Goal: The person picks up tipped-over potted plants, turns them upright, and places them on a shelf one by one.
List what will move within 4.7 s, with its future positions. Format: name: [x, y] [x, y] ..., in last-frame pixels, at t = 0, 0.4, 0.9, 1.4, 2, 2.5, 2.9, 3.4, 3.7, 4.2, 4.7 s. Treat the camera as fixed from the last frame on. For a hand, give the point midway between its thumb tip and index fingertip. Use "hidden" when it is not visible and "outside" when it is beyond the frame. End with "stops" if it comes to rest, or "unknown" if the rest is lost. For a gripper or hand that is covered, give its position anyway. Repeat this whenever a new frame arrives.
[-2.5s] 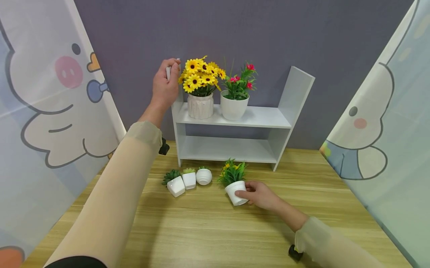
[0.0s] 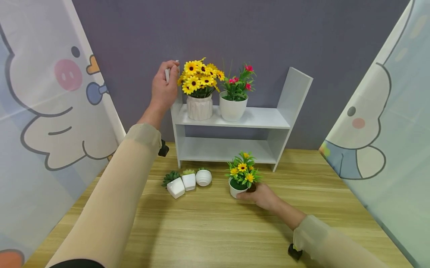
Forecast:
small yellow-flowered leafy plant in smooth white pot: [241, 179] [246, 171] [256, 148] [271, 123] [274, 109] [271, 105] [272, 102] stops
right hand: [239, 191] [245, 183] [256, 162] [269, 135] [273, 123] [271, 115] [271, 113] [272, 112] [273, 113] [275, 117] [271, 136]

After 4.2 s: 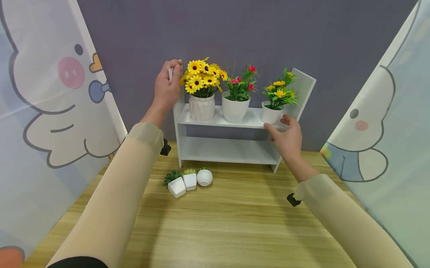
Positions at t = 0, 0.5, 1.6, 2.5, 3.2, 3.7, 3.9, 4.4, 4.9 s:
right hand: [277, 118] [274, 137] [232, 188] [218, 189] [208, 184] [204, 182] [203, 183] [206, 181] [207, 185]

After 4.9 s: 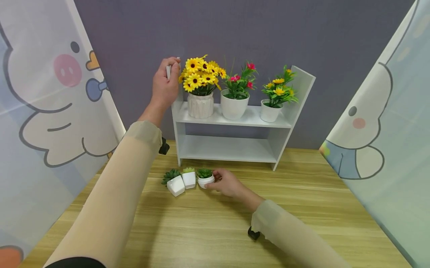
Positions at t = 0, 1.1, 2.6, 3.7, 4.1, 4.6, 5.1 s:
green succulent in round ribbed white pot: [206, 179] [207, 182] [239, 159] [261, 152] stops
right hand: [206, 184] [207, 187] [241, 162] [265, 154] [267, 152] stops

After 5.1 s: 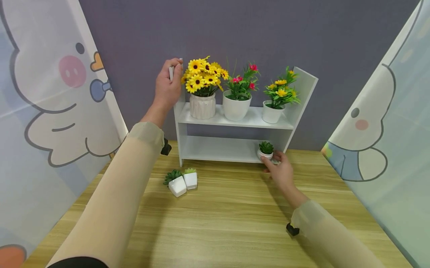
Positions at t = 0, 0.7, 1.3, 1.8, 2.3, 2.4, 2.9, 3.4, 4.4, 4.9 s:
right hand: [272, 154] [267, 169] [243, 181] [226, 184] [212, 184] [209, 184] [195, 182] [192, 180] [190, 178] [194, 181]

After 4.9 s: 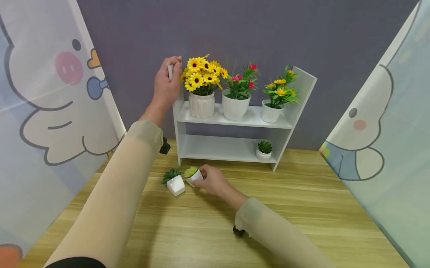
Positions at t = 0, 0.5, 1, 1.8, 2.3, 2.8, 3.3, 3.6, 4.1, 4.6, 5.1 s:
light green succulent in square white pot: [193, 176] [199, 178] [201, 179] [210, 173] [224, 161] [230, 155] [232, 152] stops
right hand: [193, 180] [200, 184] [201, 184] [210, 174] [225, 161] [232, 154] [234, 153] [235, 151] [235, 150] [235, 151] [243, 158]

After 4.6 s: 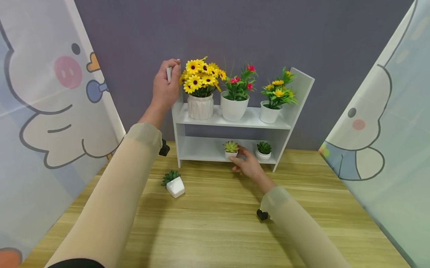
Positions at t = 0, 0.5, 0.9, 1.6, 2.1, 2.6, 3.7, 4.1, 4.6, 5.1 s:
right hand: [234, 152] [242, 159] [242, 169] [214, 187] [196, 187] [186, 187] [177, 188] [173, 186] [178, 187] [186, 189]

